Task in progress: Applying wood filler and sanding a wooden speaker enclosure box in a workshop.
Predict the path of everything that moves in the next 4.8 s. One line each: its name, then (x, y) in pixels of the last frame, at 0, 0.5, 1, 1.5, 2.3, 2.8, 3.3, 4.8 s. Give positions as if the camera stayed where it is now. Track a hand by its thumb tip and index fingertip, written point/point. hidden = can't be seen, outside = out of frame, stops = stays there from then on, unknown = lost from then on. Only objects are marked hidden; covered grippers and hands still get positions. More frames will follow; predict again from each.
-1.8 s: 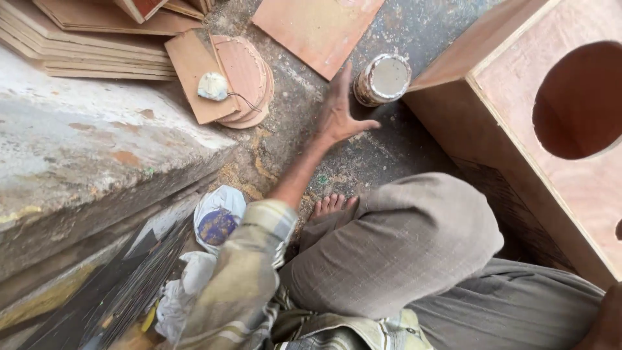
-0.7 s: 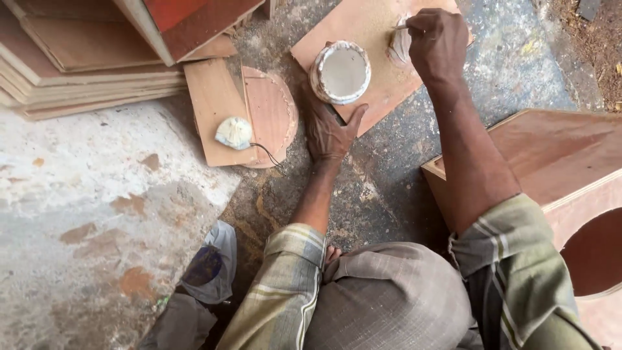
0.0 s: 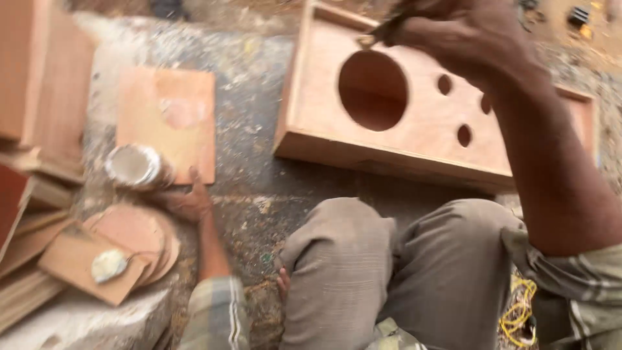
small flat metal putty scraper: (381, 32) (601, 152) (616, 163) (574, 155) (494, 146) (490, 145) (490, 142) (497, 142)
left hand: (194, 167)/(140, 194) (495, 153)/(481, 121) (612, 183)/(594, 188) (565, 167)/(549, 177) (493, 155)/(482, 165) (488, 153)/(480, 163) (490, 152)/(482, 161) (497, 151)/(489, 161)
right hand: (386, 41)/(379, 28) (601, 168)/(604, 159) (611, 185)/(610, 175) (570, 171)/(586, 147) (568, 92)/(545, 104) (543, 129)/(564, 123) (552, 129)/(574, 116) (549, 133)/(560, 118)

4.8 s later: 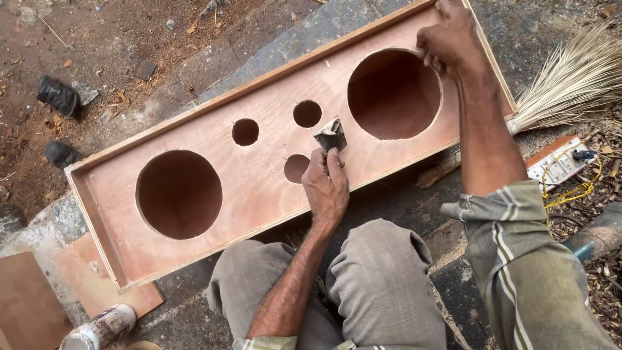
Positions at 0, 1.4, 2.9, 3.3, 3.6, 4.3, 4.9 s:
small flat metal putty scraper: (330, 137) (311, 139) (267, 147) (221, 154) (213, 158) (213, 195) (223, 197)
left hand: (332, 151)/(337, 161) (314, 159)/(323, 164) (274, 157)/(281, 165) (237, 164)/(247, 169) (225, 171)/(234, 177) (211, 200)/(214, 197) (218, 207)/(222, 201)
right hand: (421, 43)/(432, 3) (336, 133)/(335, 94) (345, 46)/(337, 45) (266, 119)/(260, 85) (235, 181)/(224, 126) (200, 165)/(167, 139) (163, 160)/(160, 152)

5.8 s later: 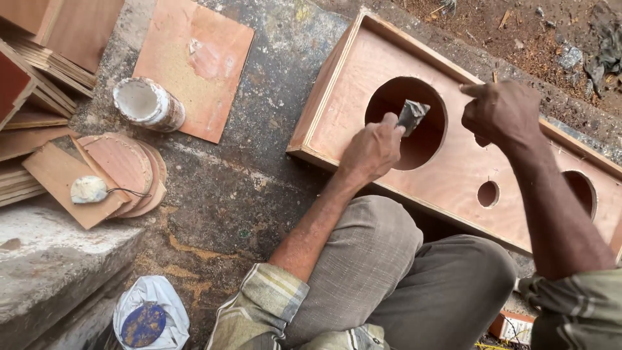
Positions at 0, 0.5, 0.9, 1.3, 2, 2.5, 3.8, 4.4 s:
small flat metal putty scraper: (412, 117) (414, 103) (419, 108) (421, 135) (425, 126) (527, 137) (586, 264) (522, 274)
left hand: (397, 130)/(392, 134) (403, 116)/(396, 126) (404, 122)/(403, 121) (401, 147)/(402, 144) (408, 140)/(403, 138) (498, 145)/(489, 157) (532, 193)/(535, 158) (529, 193)/(528, 159)
right hand: (475, 98)/(464, 89) (404, 140)/(425, 100) (408, 129)/(412, 93) (474, 104)/(446, 74) (497, 108)/(473, 82) (536, 152)/(598, 128) (571, 272)/(581, 269) (536, 278)/(533, 272)

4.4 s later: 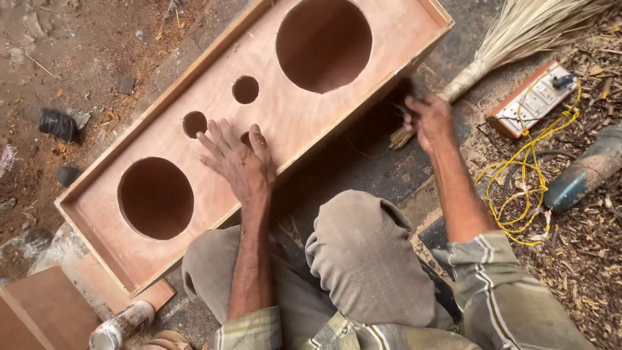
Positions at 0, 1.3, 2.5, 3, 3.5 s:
small flat metal putty scraper: (405, 103) (381, 111) hidden hidden hidden
right hand: (411, 92)/(414, 83) (388, 112)/(389, 104) outside outside (310, 14)/(310, 12)

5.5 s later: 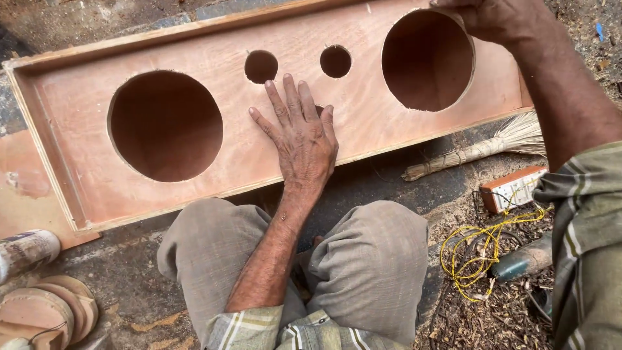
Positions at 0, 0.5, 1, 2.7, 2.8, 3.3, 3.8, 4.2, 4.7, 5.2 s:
small flat metal putty scraper: hidden hidden hidden hidden hidden (418, 4) (467, 18) (510, 30) (501, 43) (411, 59)
left hand: (330, 110)/(302, 85) (329, 108)/(300, 82) (332, 106)/(302, 81) (335, 103)/(309, 76) (334, 105)/(310, 76) (341, 104)/(317, 76) (341, 103)/(316, 74) (342, 108)/(312, 81) (347, 103)/(316, 76) (322, 127)/(305, 101)
right hand: (456, 9)/(452, 14) (491, 16)/(486, 15) (508, 4)/(497, 10) (406, 3)/(401, 25) (403, 13)/(398, 31) (440, 10)/(429, 11) (427, 6)/(419, 17) (507, 32)/(508, 24) (501, 50)/(505, 39) (419, 67)/(416, 55)

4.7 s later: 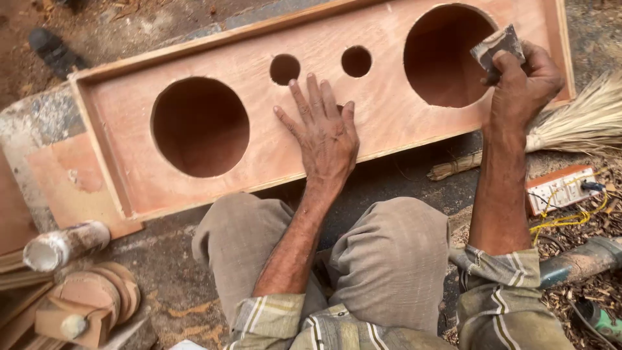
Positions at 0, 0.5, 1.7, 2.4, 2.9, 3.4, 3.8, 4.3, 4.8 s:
small flat metal putty scraper: (499, 52) (411, 68) (220, 59) (207, 100) (216, 127) (215, 132) (218, 131) stops
left hand: (350, 108)/(323, 85) (325, 128)/(311, 105) (254, 171)/(235, 145) (213, 117)/(222, 126) (215, 147)/(213, 139) (218, 146)/(213, 137) (221, 150)/(216, 144) (213, 146)/(212, 142) (218, 143)/(218, 142)
right hand: (499, 58)/(502, 48) (419, 75)/(416, 64) (217, 65)/(215, 49) (204, 116)/(196, 87) (277, 54)/(233, 34) (325, 40)/(292, 18) (255, 51)/(217, 41) (324, 34)/(291, 19) (210, 56)/(186, 55)

